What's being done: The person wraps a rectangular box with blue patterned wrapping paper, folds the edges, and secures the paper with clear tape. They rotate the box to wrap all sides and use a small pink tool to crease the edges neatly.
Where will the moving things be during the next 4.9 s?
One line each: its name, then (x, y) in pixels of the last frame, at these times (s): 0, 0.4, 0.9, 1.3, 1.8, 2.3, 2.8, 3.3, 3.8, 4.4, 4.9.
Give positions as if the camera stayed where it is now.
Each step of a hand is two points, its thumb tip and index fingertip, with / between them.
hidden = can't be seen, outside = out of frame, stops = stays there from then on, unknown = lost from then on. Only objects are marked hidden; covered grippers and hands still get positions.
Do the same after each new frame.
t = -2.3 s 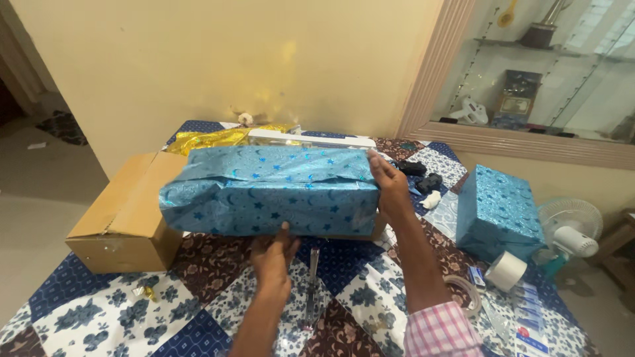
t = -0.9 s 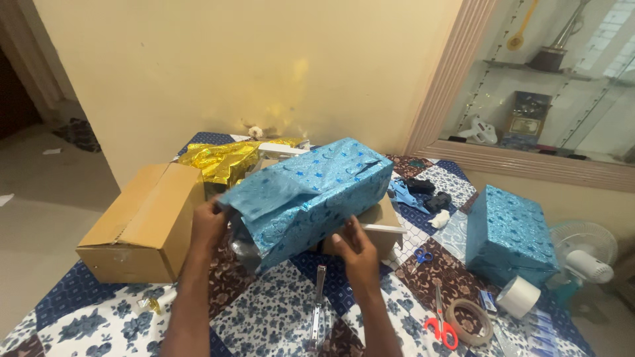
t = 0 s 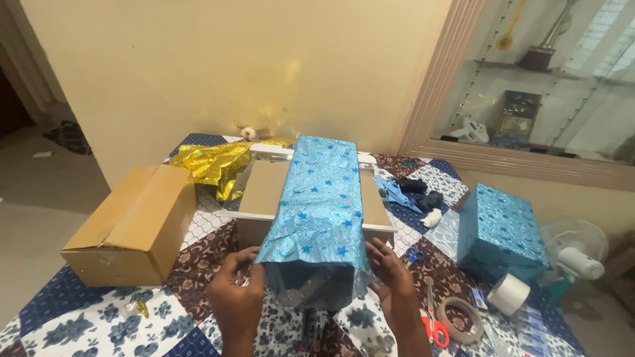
long box in blue star-patterned wrapping paper: (319, 210) (321, 208) (318, 206) (321, 208) (319, 202) (320, 202) (322, 205) (322, 201) (320, 199) stops
left hand: (258, 261)/(257, 251) (296, 276)/(293, 278) (288, 258)/(289, 250) (293, 255)/(303, 243) (304, 249)/(309, 253) (304, 251)/(307, 246) (304, 253)/(306, 253) (306, 251)/(313, 250) (302, 247)/(302, 242) (243, 267)/(243, 270) (286, 224)/(270, 201)
right hand: (387, 258)/(376, 242) (337, 277)/(373, 233) (364, 276)/(369, 244) (370, 275)/(374, 251) (373, 228)/(371, 211) (333, 295)/(372, 221) (376, 279)/(380, 265) (363, 243)/(365, 220) (328, 235)/(315, 193) stops

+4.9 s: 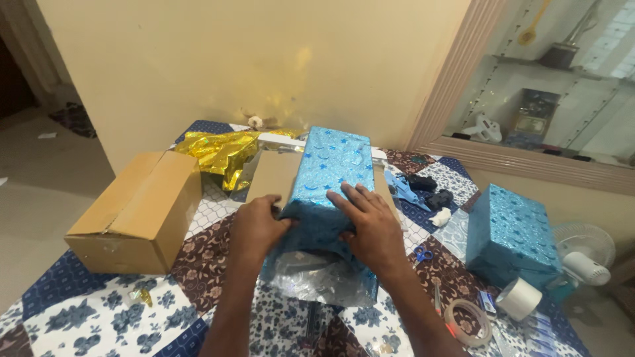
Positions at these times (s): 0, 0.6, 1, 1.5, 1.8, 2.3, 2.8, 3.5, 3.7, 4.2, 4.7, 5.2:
long box in blue star-patterned wrapping paper: (332, 193) (332, 194) (333, 194) (332, 193) (330, 193) (329, 191) (332, 190) (334, 190) (334, 189) (334, 189) (336, 188) (353, 185)
left hand: (295, 221)/(279, 196) (274, 248)/(266, 240) (253, 249)/(229, 249) (308, 259)/(311, 262) (311, 244)/(314, 248) (305, 230)/(322, 227) (323, 246)/(324, 224) (337, 244)/(327, 229) (339, 246)/(327, 231) (360, 246)/(332, 231) (356, 240)/(330, 227) (354, 222)/(349, 187)
right hand: (340, 236)/(329, 192) (341, 239)/(330, 192) (342, 238)/(330, 192) (341, 237)/(330, 191) (340, 237)/(328, 191) (340, 232)/(337, 189) (359, 302)/(346, 251) (371, 277)/(366, 250) (372, 272)/(368, 256) (390, 248)/(395, 247) (373, 241)/(387, 224) (409, 221)/(411, 213)

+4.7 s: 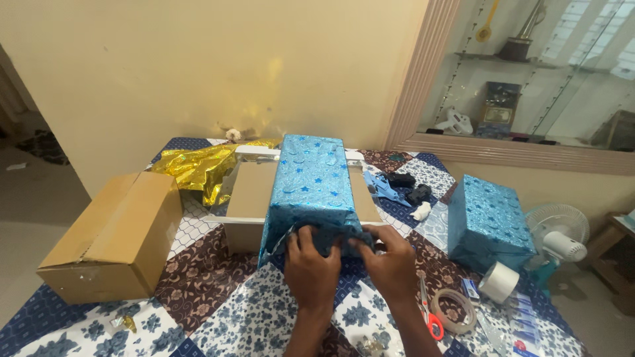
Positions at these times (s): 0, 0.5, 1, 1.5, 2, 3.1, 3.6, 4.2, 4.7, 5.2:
long box in blue star-patterned wrapping paper: (313, 193) (329, 189) stops
left hand: (337, 242)/(311, 232) (333, 225)/(324, 191) (340, 212)/(342, 200) (338, 213)/(336, 203) (337, 213)/(336, 203) (299, 254)/(293, 243) (305, 251)/(304, 240) (319, 229)/(310, 227) (329, 222)/(324, 192) (326, 220)/(326, 199)
right hand: (353, 241)/(365, 223) (387, 219)/(388, 210) (378, 251)/(388, 241) (303, 249)/(325, 242) (315, 261)/(329, 254) (334, 224)/(324, 241) (352, 212)/(326, 233) (333, 224)/(325, 232) (335, 231)/(330, 242) (333, 229)/(337, 227)

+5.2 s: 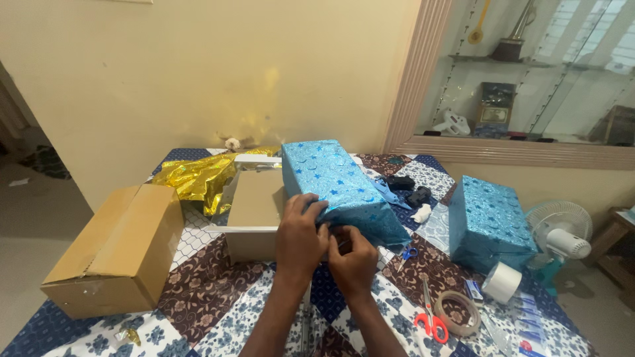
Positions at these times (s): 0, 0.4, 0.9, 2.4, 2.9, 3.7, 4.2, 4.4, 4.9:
left hand: (325, 225)/(325, 204) (325, 225)/(324, 204) (324, 224)/(324, 205) (325, 222)/(324, 204) (325, 223)/(324, 205) (337, 227)/(336, 196) (355, 226)/(357, 203) (345, 216)/(356, 195) (345, 217)/(356, 197)
right hand: (332, 234)/(337, 231) (327, 233)/(330, 235) (327, 236)/(330, 234) (329, 230)/(325, 235) (332, 243)/(338, 234) (368, 235)/(375, 223) (361, 239)/(372, 218) (361, 235)/(363, 230) (364, 228)/(365, 222)

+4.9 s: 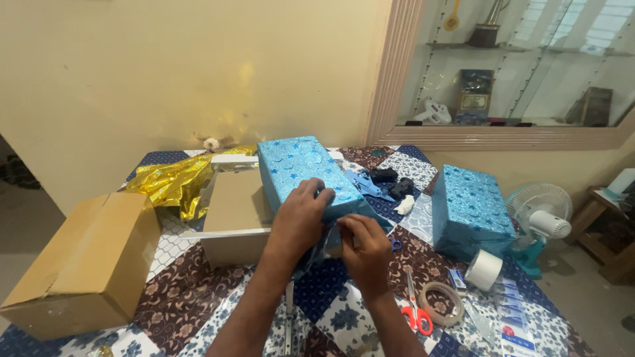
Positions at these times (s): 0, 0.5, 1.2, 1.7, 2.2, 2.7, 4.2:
small pink and metal stapler: (290, 316) (290, 316) (290, 316) (289, 312) (294, 317) (340, 238) (330, 242)
left hand: (322, 216)/(332, 195) (322, 219)/(331, 202) (334, 210)/(332, 197) (325, 214)/(337, 190) (329, 215)/(330, 198) (324, 220)/(330, 202) (335, 223)/(331, 196)
right hand: (342, 226)/(342, 220) (339, 218)/(339, 214) (343, 211)/(350, 208) (299, 322)/(283, 322) (299, 314)/(293, 310) (343, 243)/(338, 232) (337, 231)/(339, 225)

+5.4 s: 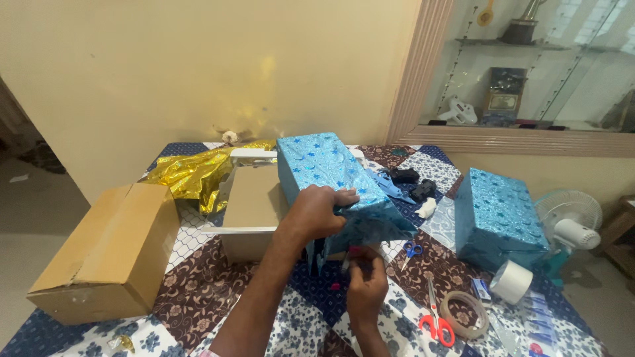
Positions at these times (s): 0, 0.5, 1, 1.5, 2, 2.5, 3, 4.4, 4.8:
long box in blue star-patterned wrapping paper: (330, 188) (332, 192) (328, 190) (328, 194) (324, 198) stops
small pink and metal stapler: (351, 257) (358, 280) (370, 293) hidden hidden hidden hidden hidden hidden
left hand: (337, 217)/(358, 196) (343, 208)/(356, 189) (309, 259)/(297, 237) (303, 267)/(300, 263) (290, 280)/(289, 273) (300, 280)/(303, 260) (294, 235)/(284, 231) (303, 251)/(299, 230) (296, 245)/(297, 229)
right hand: (354, 260)/(357, 249) (370, 267)/(369, 259) (369, 299)/(374, 285) (351, 280)/(355, 261) (313, 270)/(317, 241) (302, 269)/(315, 241) (305, 258)/(309, 239) (336, 249)/(338, 236) (329, 257)/(327, 243)

